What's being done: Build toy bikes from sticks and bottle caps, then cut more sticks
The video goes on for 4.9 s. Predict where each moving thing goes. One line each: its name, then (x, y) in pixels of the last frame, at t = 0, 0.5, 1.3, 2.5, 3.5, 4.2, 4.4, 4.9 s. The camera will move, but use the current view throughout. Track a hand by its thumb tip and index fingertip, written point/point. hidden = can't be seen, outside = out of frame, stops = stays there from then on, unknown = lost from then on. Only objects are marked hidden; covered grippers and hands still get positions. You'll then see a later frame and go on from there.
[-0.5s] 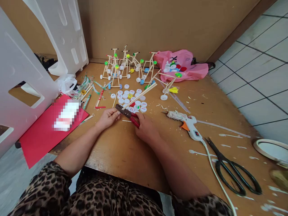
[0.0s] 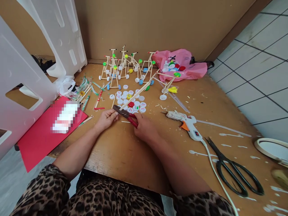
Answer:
red-handled cutting pliers: (126, 115) (127, 114) (131, 110) (131, 113) (132, 111) (135, 111) stops
pair of long wooden sticks: (134, 97) (138, 95) (147, 94) (151, 97) (146, 96) (148, 96) stops
left hand: (121, 112)/(117, 119) (123, 113)/(120, 117) (125, 102)/(124, 109) (126, 106)/(122, 112) (131, 115)/(128, 112) (129, 111)/(124, 112) (103, 95)/(99, 99) (138, 119)/(134, 105)
right hand: (135, 125)/(131, 116) (138, 126)/(134, 112) (130, 126)/(126, 118) (130, 129)/(126, 116) (131, 127)/(127, 117) (131, 125)/(129, 116) stops

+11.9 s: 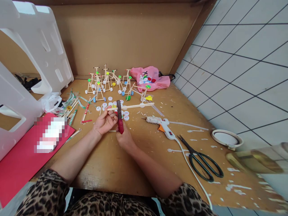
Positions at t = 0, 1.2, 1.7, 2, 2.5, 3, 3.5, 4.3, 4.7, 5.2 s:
left hand: (107, 109)/(110, 104) (111, 110)/(110, 116) (113, 112)/(111, 118) (113, 113)/(109, 119) (114, 111)/(111, 117) (109, 105)/(112, 108) (112, 107)/(114, 106) (114, 106)/(115, 108) (111, 113)/(108, 120) (114, 114)/(110, 120)
right hand: (116, 133)/(116, 126) (116, 134)/(113, 121) (117, 137)/(114, 125) (117, 137)/(113, 126) (117, 136)/(114, 128) (118, 133)/(116, 125) (119, 133)/(118, 126) (119, 132)/(117, 123) (121, 131)/(118, 119) (123, 132)/(119, 119)

